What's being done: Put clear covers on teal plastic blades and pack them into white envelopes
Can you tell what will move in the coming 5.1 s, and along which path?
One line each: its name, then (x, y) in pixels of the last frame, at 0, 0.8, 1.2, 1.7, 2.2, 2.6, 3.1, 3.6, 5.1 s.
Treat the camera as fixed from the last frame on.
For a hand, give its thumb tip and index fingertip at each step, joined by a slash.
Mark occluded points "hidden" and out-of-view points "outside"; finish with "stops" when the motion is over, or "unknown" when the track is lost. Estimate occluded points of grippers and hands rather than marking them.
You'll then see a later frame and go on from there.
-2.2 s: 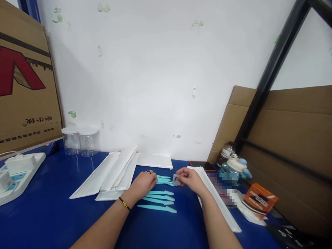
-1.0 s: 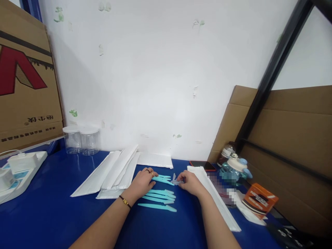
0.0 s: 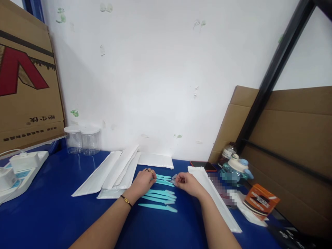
teal plastic blade: (164, 182) (164, 190) hidden hidden hidden hidden hidden hidden hidden
teal plastic blade: hidden hidden hidden hidden hidden (162, 179) (162, 180) (164, 182) (163, 185)
right hand: (176, 185)/(177, 185) (179, 182)/(175, 180) (180, 183)/(179, 185) (181, 188)/(179, 188) (175, 188)/(174, 190) (185, 179)/(184, 178) (181, 183)/(179, 184) (177, 182)/(175, 184) (177, 181)/(175, 181)

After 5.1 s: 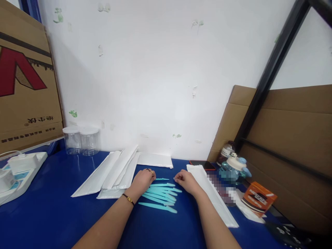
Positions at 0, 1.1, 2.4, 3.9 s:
bunch of teal plastic blades: (160, 194) (163, 194) (171, 192) (224, 188)
left hand: (154, 177)/(154, 180) (161, 191)/(161, 177) (164, 196)/(165, 190) (173, 186)/(169, 174)
right hand: (177, 180)/(175, 180) (173, 175)/(170, 176) (182, 164)/(170, 170) (220, 190)/(225, 193)

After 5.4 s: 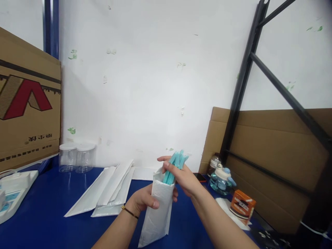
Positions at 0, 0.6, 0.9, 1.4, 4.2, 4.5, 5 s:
white padded envelope: (158, 211) (157, 209) (158, 209) (158, 214) (177, 174) (169, 182) (148, 200)
left hand: (157, 208)/(176, 192) (155, 205)/(173, 189) (155, 201)/(173, 189) (163, 178)/(165, 178) (130, 167)/(119, 162) (168, 191)/(159, 163) (150, 179)/(167, 196)
right hand: (166, 162)/(162, 162) (163, 175)/(163, 170) (168, 176)/(167, 176) (177, 184)/(168, 181) (186, 165)/(190, 166) (177, 164)/(181, 165) (171, 179)/(169, 176)

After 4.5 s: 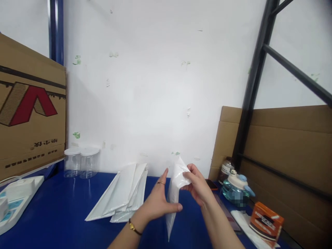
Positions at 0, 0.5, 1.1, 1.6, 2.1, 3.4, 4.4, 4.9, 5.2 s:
white padded envelope: (176, 192) (153, 213) (169, 189) (153, 208) hidden (158, 181) (149, 179) (154, 181) (151, 180)
bunch of teal plastic blades: hidden hidden hidden (178, 201) (172, 210) (173, 207) (185, 215) stops
left hand: (175, 204)/(164, 169) (154, 189)/(174, 210) (173, 186)/(175, 183) (146, 199)/(144, 213) unknown
right hand: (184, 173)/(189, 173) (178, 189)/(176, 185) (186, 185)/(182, 185) (178, 198)/(172, 198) (175, 201)/(169, 203) (165, 212)/(165, 198) (176, 196)/(177, 185) (175, 197)/(175, 192) (174, 200)/(175, 199)

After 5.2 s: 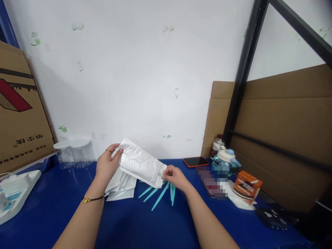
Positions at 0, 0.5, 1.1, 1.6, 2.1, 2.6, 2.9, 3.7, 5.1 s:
white padded envelope: (141, 163) (143, 166) (147, 163) (142, 155) (163, 163) stops
bunch of teal plastic blades: (162, 192) (162, 192) (162, 192) (162, 192) (162, 192) (169, 183) (166, 184) (163, 189) (161, 197)
teal plastic blade: hidden hidden hidden (174, 158) (174, 188) hidden hidden hidden hidden
left hand: (123, 150)/(121, 147) (127, 150)/(125, 148) (135, 160)/(127, 153) (129, 159)/(119, 149) (153, 165)/(139, 155) (173, 198)/(163, 177) (160, 191)/(166, 179) (162, 198)/(164, 182) (158, 184)/(161, 185)
right hand: (163, 177)/(164, 177) (161, 180)/(162, 173) (167, 170)/(167, 168) (181, 160)/(181, 161) (180, 178)/(179, 178) (183, 179)/(173, 172) (178, 187)/(173, 181) (175, 199)/(170, 183) (169, 183)/(170, 183)

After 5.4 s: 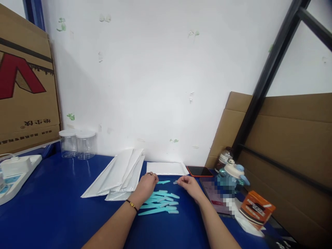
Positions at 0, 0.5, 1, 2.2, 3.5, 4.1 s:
left hand: (157, 180)/(158, 184) (162, 187)/(161, 187) (155, 184)/(155, 187) (160, 190)/(161, 186) (158, 203)/(156, 200) (160, 191)/(158, 193)
right hand: (176, 182)/(177, 184) (176, 198)/(177, 195) (180, 189)/(182, 188) (181, 189)/(182, 189) (164, 202)/(166, 201) (181, 192)/(185, 192)

